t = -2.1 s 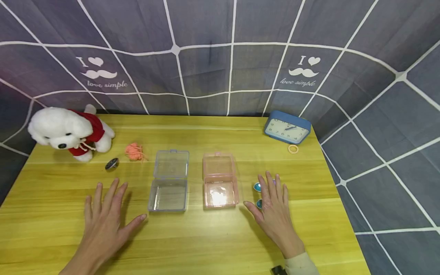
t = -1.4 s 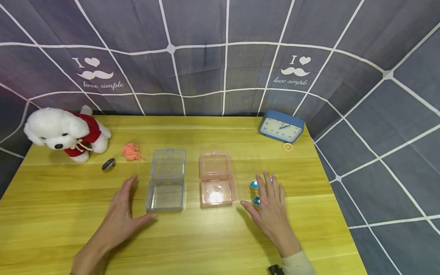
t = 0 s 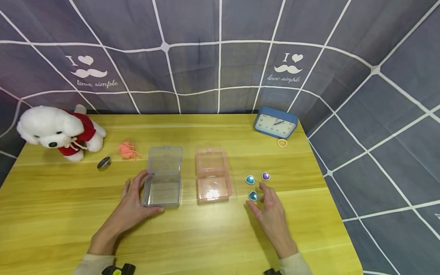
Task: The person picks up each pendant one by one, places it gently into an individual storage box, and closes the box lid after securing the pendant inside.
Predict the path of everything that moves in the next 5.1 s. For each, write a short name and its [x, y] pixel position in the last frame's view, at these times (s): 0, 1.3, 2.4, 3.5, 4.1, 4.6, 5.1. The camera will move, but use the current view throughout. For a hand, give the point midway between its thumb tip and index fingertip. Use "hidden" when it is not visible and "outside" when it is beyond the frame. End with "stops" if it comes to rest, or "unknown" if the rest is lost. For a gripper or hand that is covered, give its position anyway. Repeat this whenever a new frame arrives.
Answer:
blue heart pendant: [253, 196] [253, 195] [249, 179] [197, 168] [172, 175] [157, 182] [155, 187]
right hand: [249, 194] [249, 194] [244, 178] [192, 167] [167, 174] [152, 180] [149, 185]

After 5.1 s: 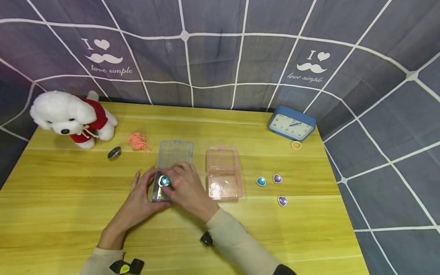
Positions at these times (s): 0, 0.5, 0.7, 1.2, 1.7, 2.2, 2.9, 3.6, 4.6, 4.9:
right hand: [158, 179] [158, 181] [159, 181] [159, 182] [176, 173] [221, 168] [256, 178] stops

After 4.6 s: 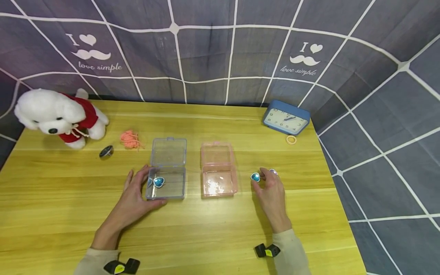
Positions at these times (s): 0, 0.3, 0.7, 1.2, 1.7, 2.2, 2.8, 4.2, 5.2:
blue heart pendant: [256, 177] [256, 177] [256, 177] [254, 173] [248, 167] [230, 161] [198, 164] [173, 181] [172, 183]
right hand: [252, 176] [251, 175] [252, 175] [250, 172] [244, 165] [226, 159] [193, 164] [167, 181] [182, 176]

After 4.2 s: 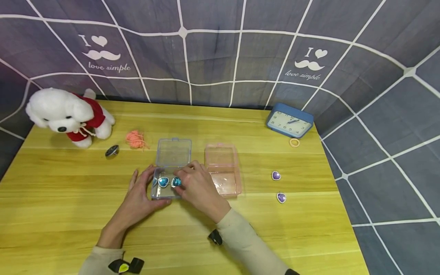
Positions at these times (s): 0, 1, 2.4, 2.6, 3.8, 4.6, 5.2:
purple heart pendant: [281, 198] [281, 198] [281, 198] [281, 198] [281, 198] [281, 198] [264, 181]
left hand: [160, 183] [162, 184] [205, 181] [222, 184] [211, 180] stops
right hand: [171, 182] [186, 176] [272, 186] [274, 189] [273, 196] [276, 197] [259, 180]

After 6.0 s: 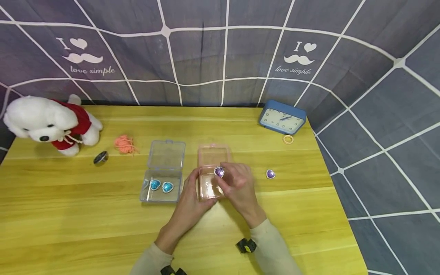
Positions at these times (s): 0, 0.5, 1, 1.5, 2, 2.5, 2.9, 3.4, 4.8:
purple heart pendant: [219, 172] [210, 174] [207, 177] [207, 178] stops
right hand: [214, 172] [203, 174] [200, 176] [200, 176] [204, 174] [235, 167] [261, 167] [267, 172] [259, 171]

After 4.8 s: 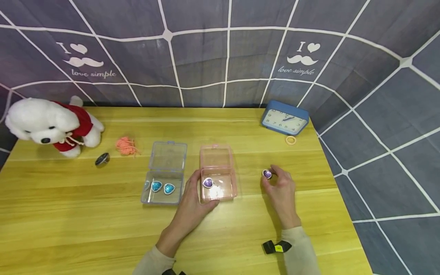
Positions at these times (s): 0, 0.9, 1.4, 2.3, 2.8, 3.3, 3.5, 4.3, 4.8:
purple heart pendant: [267, 174] [235, 174] [225, 177] [224, 179] [222, 184] stops
right hand: [262, 172] [230, 173] [220, 176] [218, 178] [220, 176] [235, 153] [233, 151] [230, 172] [220, 184]

